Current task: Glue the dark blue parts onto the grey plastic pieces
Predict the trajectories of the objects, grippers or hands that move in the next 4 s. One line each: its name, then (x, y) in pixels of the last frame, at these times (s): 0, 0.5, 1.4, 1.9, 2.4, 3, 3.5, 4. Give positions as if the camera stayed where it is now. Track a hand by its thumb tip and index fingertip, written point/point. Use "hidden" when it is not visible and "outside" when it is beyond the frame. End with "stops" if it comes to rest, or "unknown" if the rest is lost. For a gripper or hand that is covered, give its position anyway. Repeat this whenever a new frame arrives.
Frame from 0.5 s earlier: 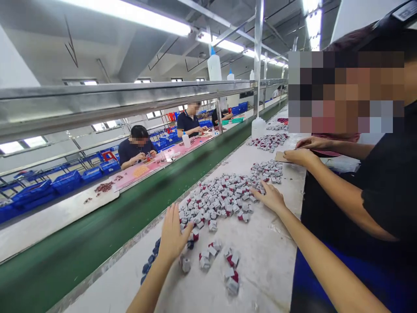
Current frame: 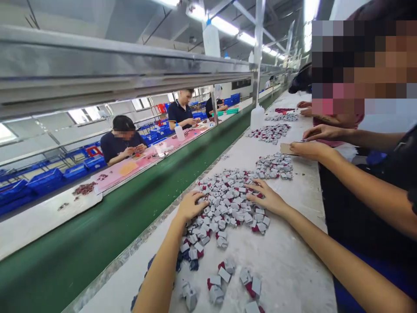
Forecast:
bunch of grey and red plastic pieces: (225, 211) (230, 249) (228, 255) stops
left hand: (209, 203)/(208, 197) (205, 224)/(204, 212) unknown
right hand: (249, 196)/(246, 187) (251, 219)/(244, 204) unknown

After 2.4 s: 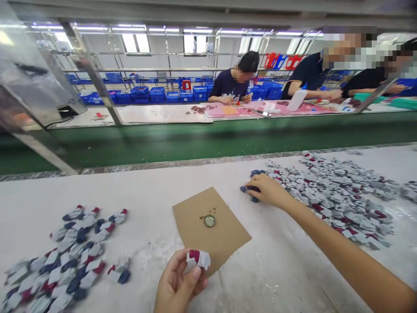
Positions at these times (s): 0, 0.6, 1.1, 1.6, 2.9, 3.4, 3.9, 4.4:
grey plastic piece with red tip: hidden (194, 261) (186, 261) (178, 259) (174, 267) (169, 290) (178, 294) (184, 294)
small dark blue part: (244, 189) (231, 212) (211, 220) (203, 225) (184, 271) outside outside hidden
right hand: (249, 190)/(245, 190) (233, 213)/(228, 212) (215, 220)/(206, 217) (209, 227)/(199, 224) (192, 273)/(178, 252) (237, 256)/(230, 235) (216, 288)/(204, 270) outside/(189, 289)

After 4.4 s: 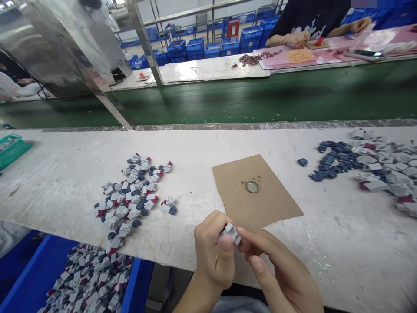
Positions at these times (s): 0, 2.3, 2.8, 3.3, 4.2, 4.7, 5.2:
grey plastic piece with red tip: hidden (221, 226) (221, 231) (215, 228) (209, 232) (212, 226) (224, 240)
small dark blue part: hidden (316, 185) (272, 204) (262, 199) (254, 184) (252, 182) (236, 226)
left hand: (225, 232)/(239, 245) (221, 220)/(223, 212) (219, 221)/(222, 228) (227, 223)/(213, 206) (221, 231)/(211, 216) (224, 228)/(211, 212) (238, 238)/(228, 229)
right hand: (250, 255)/(238, 231) (323, 187)/(314, 185) (269, 206)/(255, 198) (261, 201)/(250, 184) (261, 186)/(253, 182) (261, 186)/(246, 181) (250, 230)/(241, 226)

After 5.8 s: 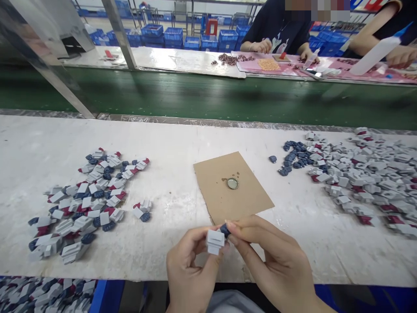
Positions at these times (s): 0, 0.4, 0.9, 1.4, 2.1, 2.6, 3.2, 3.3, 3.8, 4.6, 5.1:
grey plastic piece with red tip: (216, 241) (197, 220) hidden hidden hidden hidden hidden hidden hidden hidden hidden
small dark blue part: (225, 230) (202, 224) hidden hidden hidden hidden hidden hidden hidden hidden hidden
grey plastic piece with red tip: hidden hidden (368, 212) (337, 232) (217, 212) (208, 210) (206, 214) (207, 215) (211, 218) (211, 218) (166, 216)
small dark blue part: hidden hidden hidden hidden (285, 169) (281, 173) (236, 183) (232, 183) (237, 201) (224, 217) (181, 221)
left hand: (225, 238)/(218, 230) (213, 214)/(207, 226) unknown
right hand: (234, 234)/(220, 235) (292, 212)/(299, 190) (353, 206)/(351, 201) (325, 233)/(339, 223) (279, 171)/(279, 168) (280, 173)/(275, 170) (240, 183)/(232, 179) (237, 182)/(227, 180) (239, 201)/(228, 191) (233, 221)/(216, 206) (332, 199)/(335, 186)

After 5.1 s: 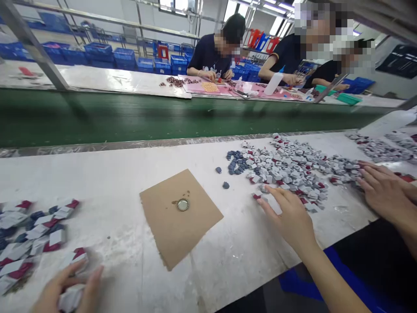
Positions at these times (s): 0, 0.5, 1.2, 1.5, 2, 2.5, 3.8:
grey plastic piece with red tip: (93, 281) (43, 295) stops
small dark blue part: (123, 275) (46, 312) stops
grey plastic piece with red tip: (264, 201) (229, 237) (162, 246) (136, 254) (144, 256) (147, 257) (153, 259)
small dark blue part: (225, 185) (225, 185) (226, 185) (216, 195) (187, 204) (179, 203) (153, 251)
right hand: (261, 201)/(262, 189) (235, 234)/(227, 227) (224, 188)/(225, 185) (215, 196)/(212, 195) (183, 207)/(178, 203) (182, 205)/(172, 201) (159, 255)/(141, 251)

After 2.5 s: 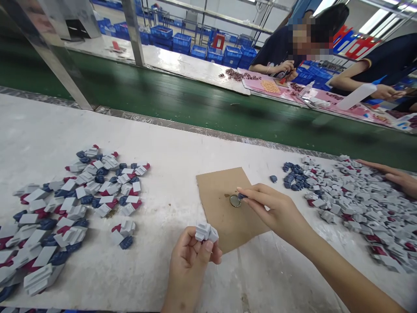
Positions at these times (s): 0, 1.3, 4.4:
small dark blue part: (242, 196) (224, 232) hidden
left hand: (212, 235)/(211, 240) (219, 241)/(216, 243) unknown
right hand: (249, 199)/(236, 192) (233, 238)/(218, 228) (299, 184)/(295, 178)

